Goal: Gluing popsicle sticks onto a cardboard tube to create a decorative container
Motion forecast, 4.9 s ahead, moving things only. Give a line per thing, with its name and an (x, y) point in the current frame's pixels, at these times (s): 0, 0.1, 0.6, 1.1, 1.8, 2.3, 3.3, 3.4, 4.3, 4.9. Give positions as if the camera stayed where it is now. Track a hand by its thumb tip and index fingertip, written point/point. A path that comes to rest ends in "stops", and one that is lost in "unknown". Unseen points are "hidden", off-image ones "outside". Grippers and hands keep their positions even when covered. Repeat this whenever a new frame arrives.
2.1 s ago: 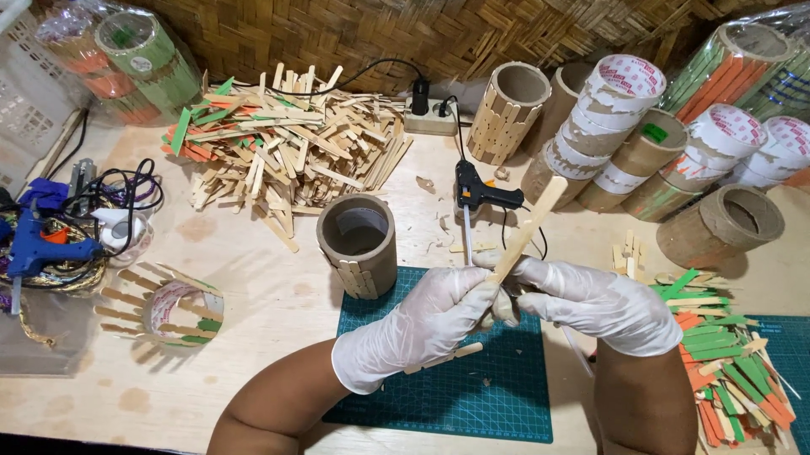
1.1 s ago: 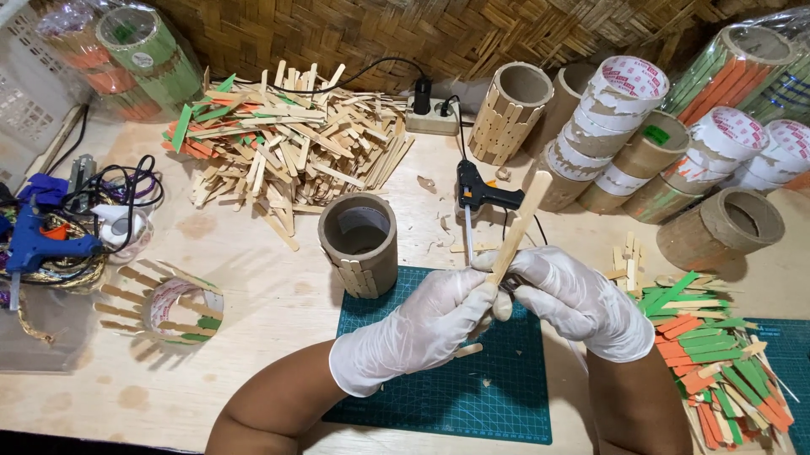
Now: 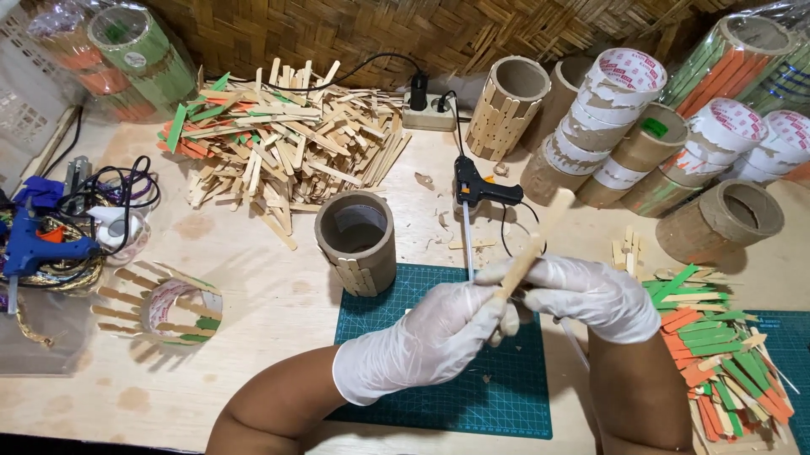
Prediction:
plain wooden popsicle stick: (529, 252) (523, 240) (511, 227) (514, 228) (516, 231) (507, 223) (509, 230) (511, 230) (497, 233) (494, 230)
small metal clipper: (521, 292) (516, 284) (507, 278) (509, 280) (508, 285) (502, 280) (507, 285) hidden hidden hidden
left hand: (504, 311)/(513, 331) (499, 298)/(509, 321) (491, 283)/(502, 313) (493, 281)/(500, 313) (493, 288)/(502, 321) (488, 280)/(495, 315) (495, 291)/(492, 328) (495, 290)/(487, 328) (494, 285)/(493, 317) (496, 289)/(494, 324)
right hand: (532, 304)/(486, 277) (524, 297)/(475, 265) (520, 294)/(495, 258) (521, 299)/(501, 261) (521, 301)/(486, 262) (514, 291)/(477, 258) (515, 295)/(491, 271) (515, 296)/(481, 270) (509, 286)/(483, 256) (510, 287)/(474, 256)

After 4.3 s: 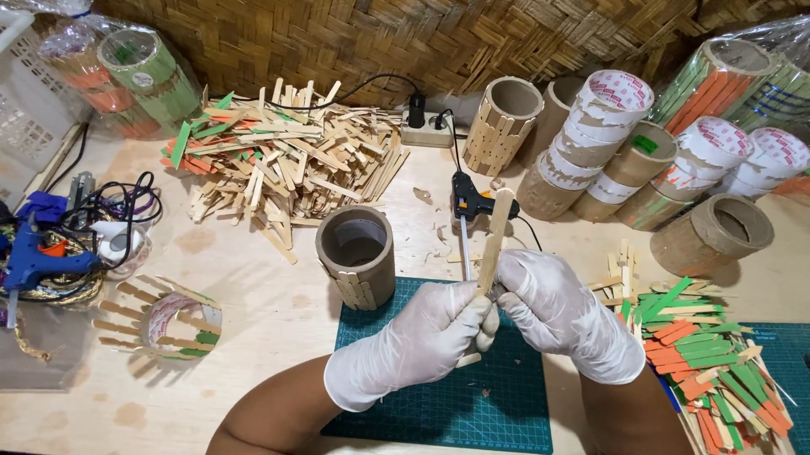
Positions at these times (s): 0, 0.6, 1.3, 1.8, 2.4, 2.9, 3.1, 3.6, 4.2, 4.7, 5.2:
plain wooden popsicle stick: (492, 248) (490, 246) (493, 243) (460, 210) (497, 230) (503, 232) (505, 231) (504, 231) (502, 239) stops
left hand: (490, 299)/(490, 331) (492, 303)/(490, 338) (494, 305)/(488, 344) (469, 279)/(460, 301) (478, 281)/(478, 312) (481, 284)/(483, 316) (481, 285)/(482, 319) (484, 285)/(486, 323) (487, 294)/(472, 335) (487, 297)/(465, 336) (489, 299)/(463, 330)
right hand: (505, 301)/(479, 271) (506, 301)/(470, 271) (505, 303)/(469, 275) (555, 322)/(518, 313) (506, 282)/(489, 265) (500, 282)/(489, 272) (499, 281)/(488, 276) (500, 270)/(492, 282) (496, 291)/(485, 281) (493, 292)/(484, 281) (493, 297)/(482, 273)

